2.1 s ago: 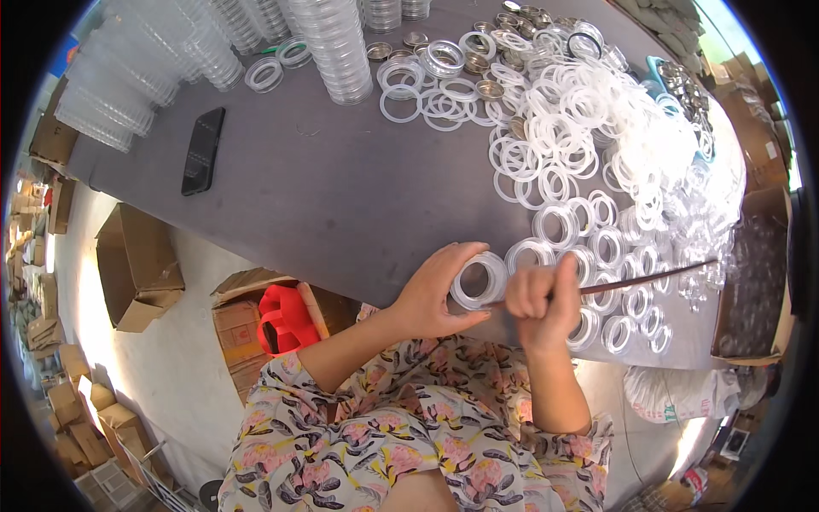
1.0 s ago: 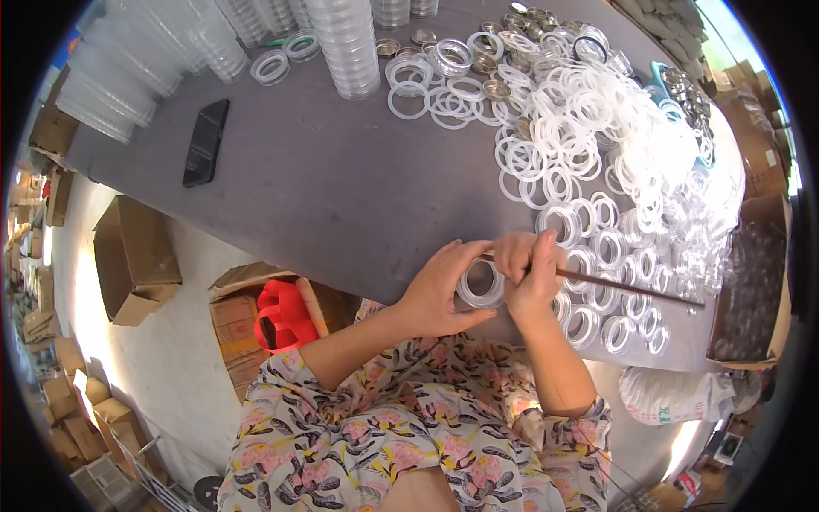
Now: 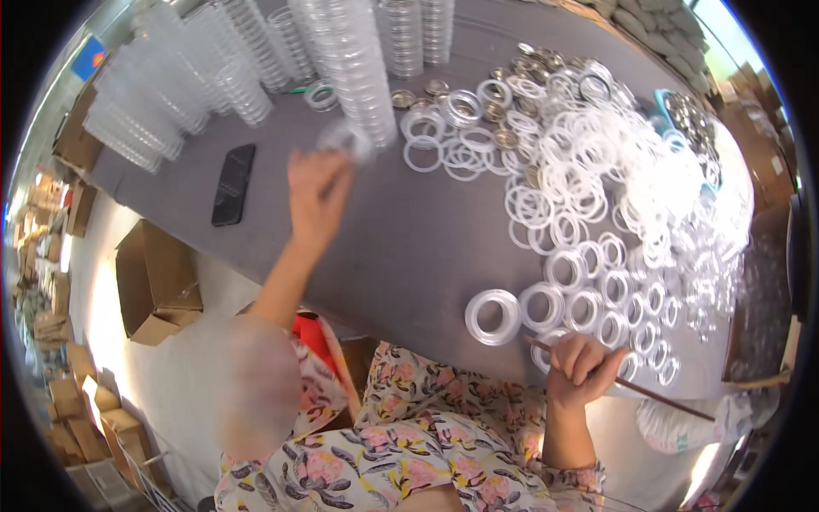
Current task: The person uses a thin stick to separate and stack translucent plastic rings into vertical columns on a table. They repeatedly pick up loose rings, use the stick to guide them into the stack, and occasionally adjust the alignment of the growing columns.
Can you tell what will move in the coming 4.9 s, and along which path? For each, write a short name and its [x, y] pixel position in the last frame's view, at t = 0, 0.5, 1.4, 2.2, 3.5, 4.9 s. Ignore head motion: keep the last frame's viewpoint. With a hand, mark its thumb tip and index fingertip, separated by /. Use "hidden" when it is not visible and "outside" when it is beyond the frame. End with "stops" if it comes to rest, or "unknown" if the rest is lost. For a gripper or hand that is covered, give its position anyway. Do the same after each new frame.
thin brown stick: [622, 381] [627, 395] [605, 358] [615, 328] [631, 388] [622, 309]
clear plastic ring: [344, 143] [496, 321] [497, 320] [498, 316] [498, 316] hidden
clear plastic ring: [422, 127] [422, 127] [422, 127] [422, 127] [470, 239] [503, 327]
left hand: [350, 182]/[352, 163] [488, 351]/[505, 314] [508, 351]/[503, 287] [474, 260]/[459, 206] [482, 261]/[480, 198] [516, 356]/[511, 272]
right hand: [630, 348]/[581, 384] [635, 356]/[581, 393] [579, 315]/[546, 365] [615, 290]/[573, 343] [640, 352]/[589, 392] [569, 278]/[540, 337]

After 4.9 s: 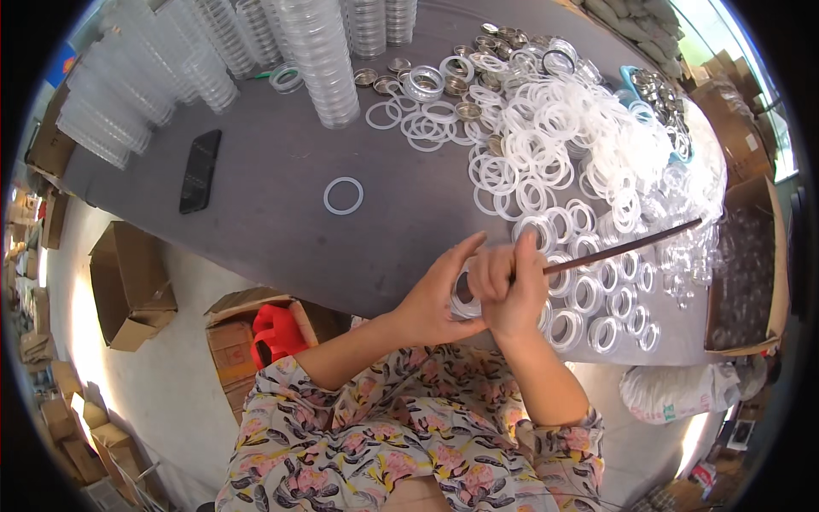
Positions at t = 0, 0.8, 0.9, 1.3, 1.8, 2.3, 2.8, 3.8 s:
thin brown stick: [591, 259] [599, 259] [618, 257] [487, 266] [543, 360] [648, 305] [614, 250] [486, 337]
clear plastic ring: [510, 267] [510, 267] [510, 267] [510, 267] [508, 263] [478, 277] [481, 283] [484, 276]
right hand: [533, 230]/[510, 294] [544, 219]/[527, 280] [591, 222]/[564, 282] [510, 299]/[516, 287] [519, 309]/[520, 294] [652, 261]/[607, 315] [570, 209]/[537, 269] [516, 336]/[521, 329]

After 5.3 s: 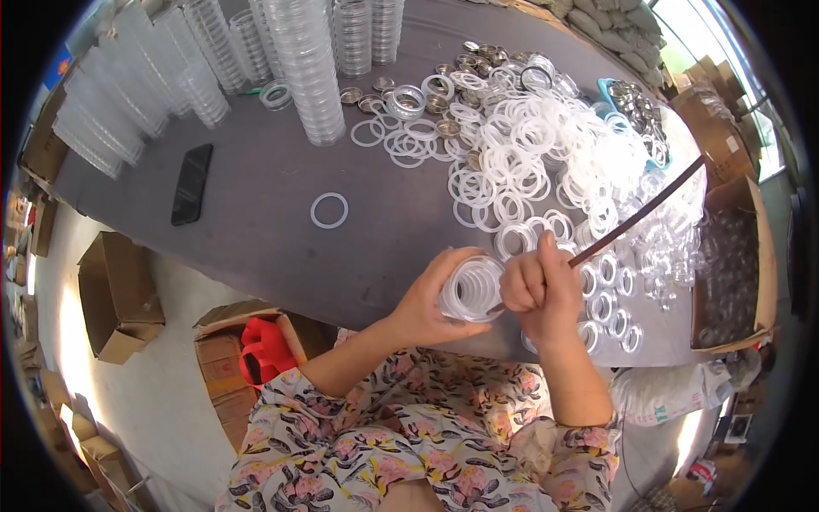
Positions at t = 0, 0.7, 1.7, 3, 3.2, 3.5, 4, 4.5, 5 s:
thin brown stick: [601, 242] [581, 240] [455, 361] [611, 231] [614, 240] [617, 231] [523, 277] [634, 296] [659, 285]
stack of clear plastic rings: [471, 289] [467, 286] [476, 279] [482, 282] [481, 280] stops
clear plastic ring: [516, 242] hidden [483, 273] [485, 279] [483, 277] [479, 275] [481, 275] hidden hidden
clear plastic ring: [540, 285] [540, 285] [540, 285] hidden hidden hidden [534, 278] [555, 244] [494, 270]
left hand: [480, 324]/[479, 251] [482, 322]/[471, 252] [484, 319]/[482, 235] [489, 317]/[486, 238] unknown
right hand: [546, 228]/[550, 289] [563, 216]/[545, 277] [515, 312]/[512, 301] [564, 191]/[550, 257] [567, 215]/[560, 284] [596, 198]/[568, 252] [526, 300]/[533, 292] [565, 288]/[570, 281] [659, 256]/[629, 305]

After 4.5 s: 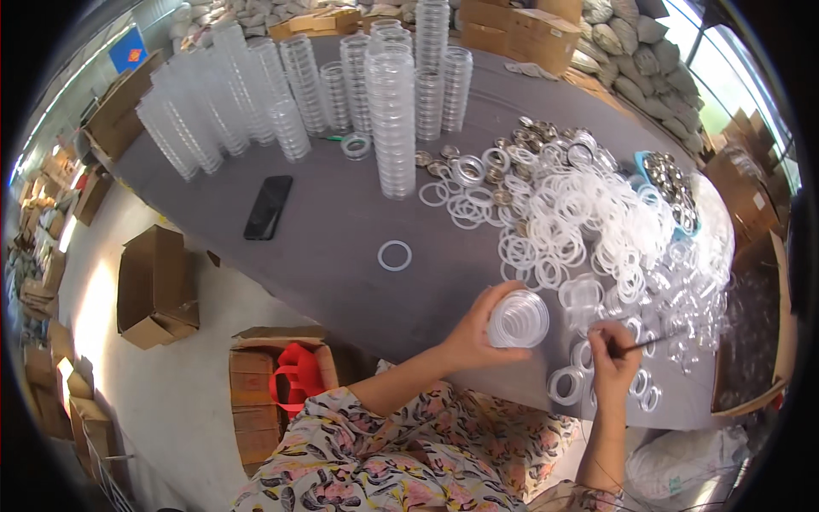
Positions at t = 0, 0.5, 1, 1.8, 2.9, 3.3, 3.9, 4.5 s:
thin brown stick: [646, 342] [662, 324] [633, 276] [627, 273] [660, 267] [621, 281] [631, 292] [607, 248]
clear plastic ring: [581, 298] [528, 314] [523, 321] [528, 317] [528, 317] [524, 317] stops
left hand: [522, 355]/[517, 284] [524, 353]/[537, 278] [530, 354]/[534, 285] [536, 351]/[529, 278] [532, 356]/[529, 283] [524, 357]/[527, 309] [531, 358]/[523, 280] [533, 352]/[517, 273]
right hand: [587, 336]/[591, 329] [662, 299]/[637, 342] [598, 251]/[582, 300] [579, 256]/[567, 306] [621, 230]/[605, 291] [607, 259]/[594, 315] [597, 265]/[587, 323] [578, 236]/[572, 293]

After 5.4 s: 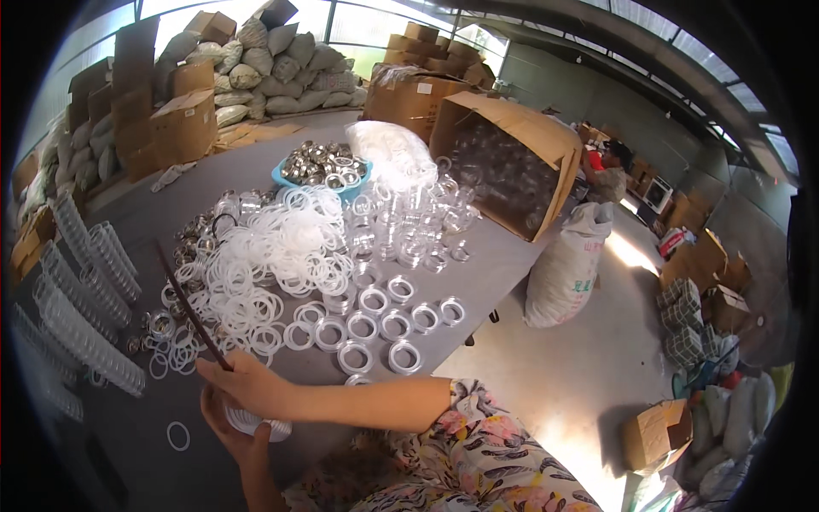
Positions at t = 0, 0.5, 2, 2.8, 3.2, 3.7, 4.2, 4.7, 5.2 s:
thin brown stick: [196, 320] hidden [255, 406] [297, 394] [324, 403] [341, 404] [347, 408] [352, 400] [359, 391]
stack of clear plastic rings: [256, 420] [243, 412] [236, 424] [179, 438] [96, 408] [94, 381] stops
clear plastic ring: [93, 376] [93, 376] [93, 376] [93, 376] [93, 376] [93, 386] [93, 394] [89, 386] [226, 439]
left hand: [267, 417]/[207, 383] [257, 417]/[212, 384] [243, 434]/[185, 408] [232, 446]/[173, 433] [134, 416]/[95, 410] [124, 397]/[94, 401] [100, 398]/[93, 388] [102, 394]/[94, 389] [243, 460]/[232, 449]
right hand: [191, 355]/[226, 387] [236, 423]/[229, 409] [280, 432]/[268, 412] [297, 430]/[286, 412] [311, 424]/[300, 423] [326, 420]/[314, 433] [331, 422]/[322, 440] [348, 417]/[343, 429] [335, 391]/[331, 413]

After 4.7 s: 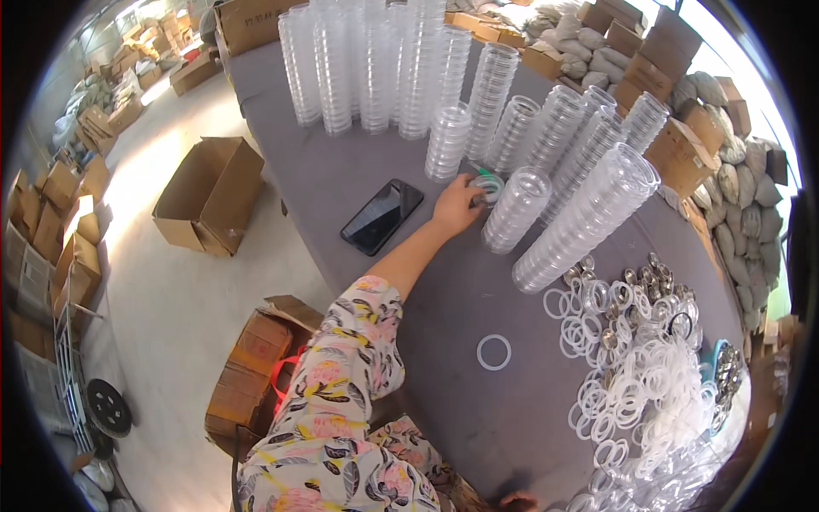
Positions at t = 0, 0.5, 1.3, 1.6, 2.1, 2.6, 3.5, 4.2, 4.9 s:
thin brown stick: outside outside [597, 483] [585, 508] outside outside [611, 488] outside outside
clear plastic ring: [485, 188] [525, 438] [527, 478] [529, 477] [536, 474] [536, 474] [528, 478] [534, 477] hidden
clear plastic ring: outside outside outside outside outside [539, 470] [530, 476] [536, 475] [549, 489]
left hand: [481, 206]/[482, 193] [493, 444]/[509, 438] [513, 493]/[545, 454] [514, 494]/[544, 453] outside [517, 486]/[524, 487] [519, 493]/[550, 455] [524, 494]/[553, 455] [572, 486]/[604, 471]
right hand: [524, 507]/[507, 497] [564, 510]/[539, 504] [590, 460]/[560, 477] [579, 483]/[548, 504] outside outside [602, 463]/[569, 480] [602, 484]/[571, 500] outside

